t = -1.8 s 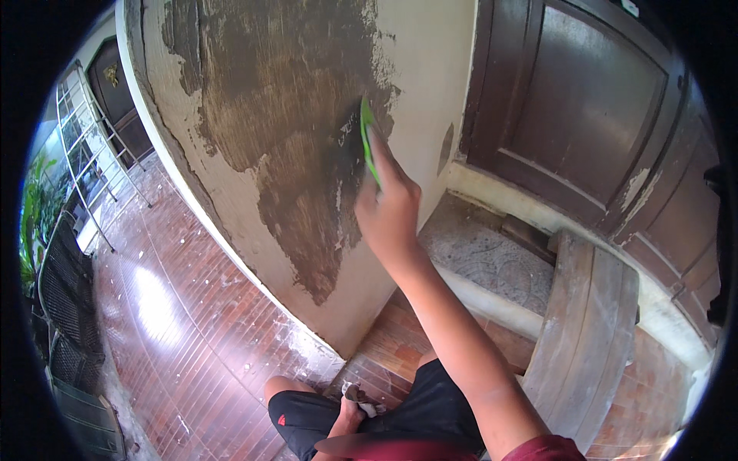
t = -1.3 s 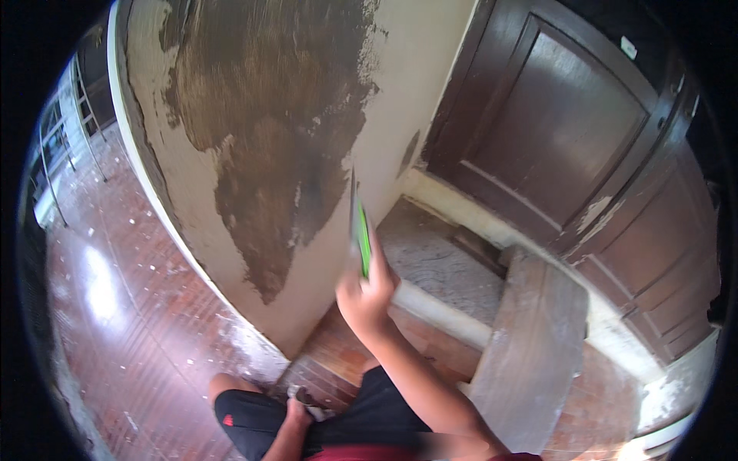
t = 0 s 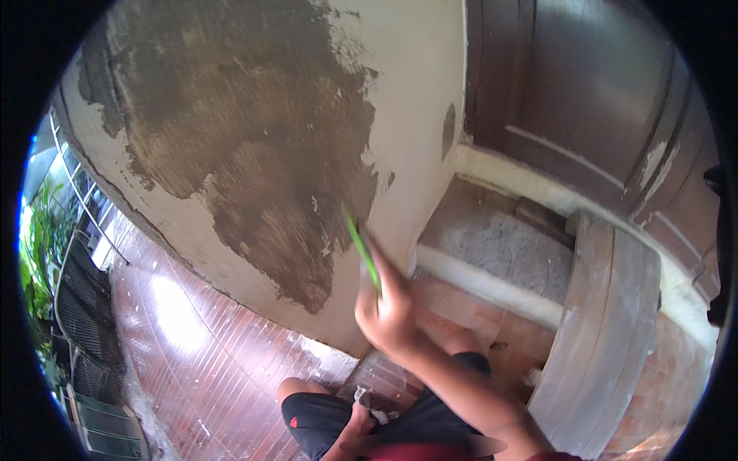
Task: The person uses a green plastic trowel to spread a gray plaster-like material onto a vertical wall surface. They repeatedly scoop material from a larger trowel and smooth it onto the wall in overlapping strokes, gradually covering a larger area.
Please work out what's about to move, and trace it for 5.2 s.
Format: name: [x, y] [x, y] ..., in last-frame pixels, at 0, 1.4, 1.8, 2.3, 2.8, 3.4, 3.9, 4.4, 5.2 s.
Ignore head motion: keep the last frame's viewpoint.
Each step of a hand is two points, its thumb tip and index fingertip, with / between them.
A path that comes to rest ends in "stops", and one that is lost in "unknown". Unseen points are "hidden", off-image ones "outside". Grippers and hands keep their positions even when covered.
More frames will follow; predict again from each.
green plastic trowel: [361, 247] [322, 206] [357, 268] [325, 278] [341, 141] [367, 251] [348, 278] [347, 274] [310, 322]
right hand: [365, 275]/[362, 229] [325, 260]/[320, 220] [359, 292]/[364, 255] [342, 303]/[316, 291] [358, 191]/[335, 169] [371, 293]/[374, 260] [348, 320]/[352, 279] [346, 313]/[350, 274] [323, 348]/[320, 314]

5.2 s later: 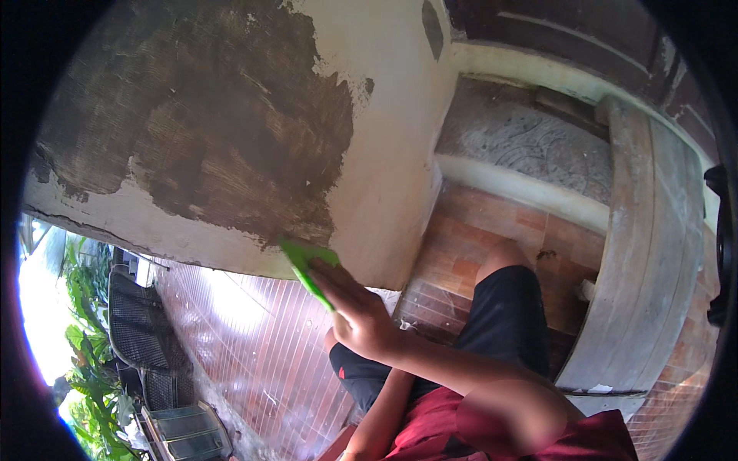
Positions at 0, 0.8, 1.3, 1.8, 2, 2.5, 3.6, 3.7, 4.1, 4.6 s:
green plastic trowel: [309, 269] [302, 177] [323, 185] [321, 183] [350, 255] [307, 235] [323, 263] [332, 286] [313, 216] [356, 141]
right hand: [335, 293]/[314, 257] [309, 232]/[291, 185] [341, 232]/[318, 202] [350, 229]/[326, 201] [367, 271]/[344, 253] [331, 260]/[303, 228] [342, 284]/[318, 259] [355, 303]/[333, 282] [333, 246]/[305, 225] [367, 182]/[360, 144]

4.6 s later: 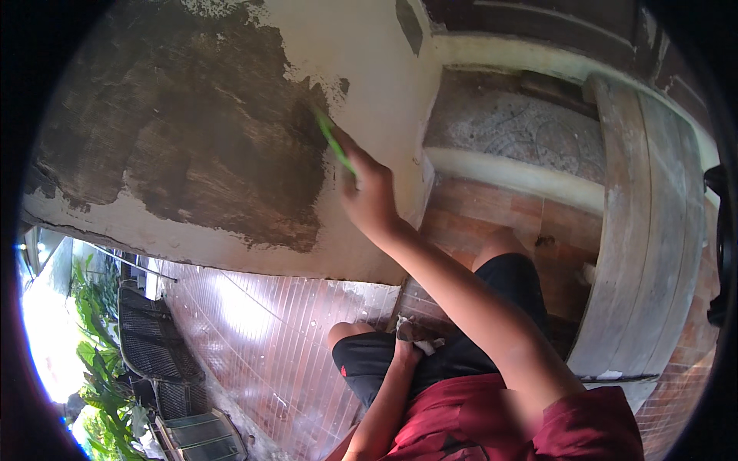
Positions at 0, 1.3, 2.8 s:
green plastic trowel: [333, 139] [363, 238] [221, 167]
right hand: [348, 178]/[336, 142] [378, 259]/[356, 252] [255, 187]/[223, 198]

